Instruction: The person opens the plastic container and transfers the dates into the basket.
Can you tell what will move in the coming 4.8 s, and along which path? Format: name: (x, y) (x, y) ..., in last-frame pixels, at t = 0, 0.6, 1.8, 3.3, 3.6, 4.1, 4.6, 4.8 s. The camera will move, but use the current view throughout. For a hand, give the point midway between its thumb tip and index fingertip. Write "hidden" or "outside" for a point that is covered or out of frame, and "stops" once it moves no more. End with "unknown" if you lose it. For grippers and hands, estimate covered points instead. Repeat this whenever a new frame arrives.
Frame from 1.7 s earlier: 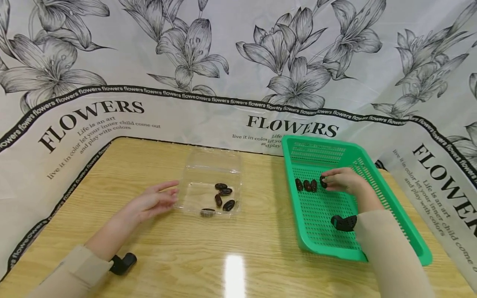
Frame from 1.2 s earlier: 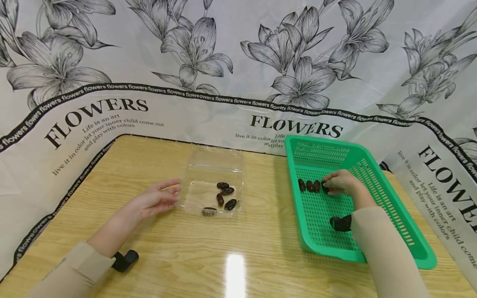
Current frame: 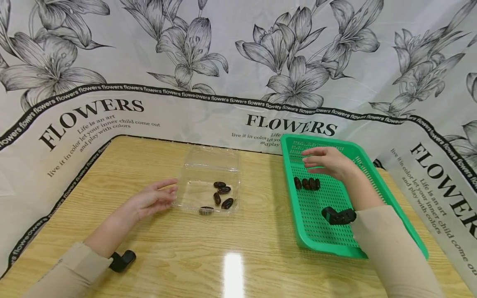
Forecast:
dark brown date: (217, 199) (217, 199) (217, 199) (209, 197) (207, 192) (215, 189) (241, 169) (257, 161)
right hand: (310, 156) (272, 155) (227, 179) (214, 197) (213, 191) (222, 185) (249, 165) (264, 158)

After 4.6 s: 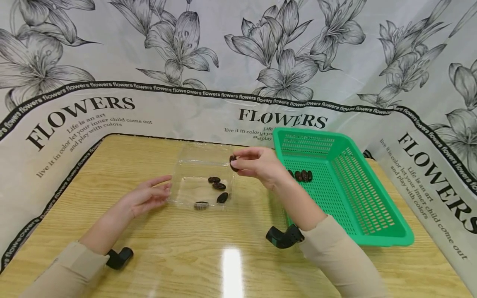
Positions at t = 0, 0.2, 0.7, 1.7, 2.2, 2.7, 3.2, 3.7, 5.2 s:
dark brown date: (233, 163) (248, 154) (290, 149) (292, 179) (297, 189) stops
right hand: (241, 159) (255, 151) (295, 145) (296, 174) (299, 185) (299, 186) (301, 184) (294, 165) (213, 183)

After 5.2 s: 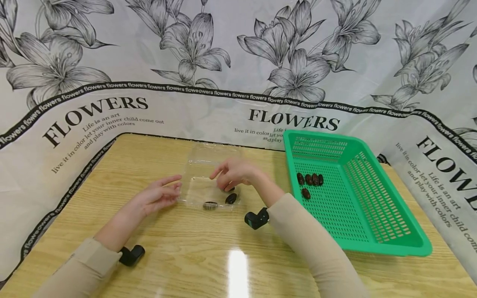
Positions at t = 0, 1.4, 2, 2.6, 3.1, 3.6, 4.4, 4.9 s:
dark brown date: (210, 204) (208, 204) (205, 200) (205, 198) (205, 187) (208, 176) (227, 163) (248, 159)
right hand: (223, 183) (211, 199) (208, 197) (208, 196) (207, 183) (213, 173) (234, 158) (254, 154)

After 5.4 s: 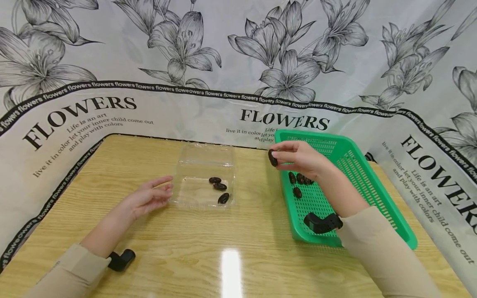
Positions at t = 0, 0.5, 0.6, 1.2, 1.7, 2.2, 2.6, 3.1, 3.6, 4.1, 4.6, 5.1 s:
dark brown date: (273, 158) (294, 163) (296, 165) (304, 181) (310, 191) (312, 195) (310, 194) (305, 194) stops
right hand: (278, 152) (298, 158) (300, 159) (307, 176) (313, 187) (315, 192) (313, 190) (311, 177) (295, 161) (263, 158) (240, 168) (225, 178)

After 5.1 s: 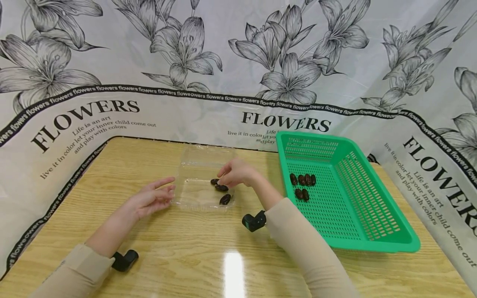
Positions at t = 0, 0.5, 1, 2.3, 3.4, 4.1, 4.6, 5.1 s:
dark brown date: (221, 188) (216, 188) (212, 188) (205, 172) (250, 148) (294, 151) (308, 164) (313, 174)
right hand: (227, 180) (230, 181) (220, 188) (211, 167) (255, 143) (302, 145) (315, 159) (319, 168)

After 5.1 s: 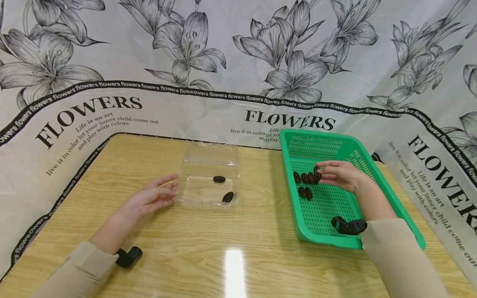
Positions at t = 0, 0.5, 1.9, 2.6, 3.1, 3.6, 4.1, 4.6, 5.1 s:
dark brown date: (317, 174) (316, 183) (316, 193) stops
right hand: (323, 167) (320, 177) (321, 188) (311, 167) (280, 150) (242, 164) (227, 171) (224, 176) (223, 180)

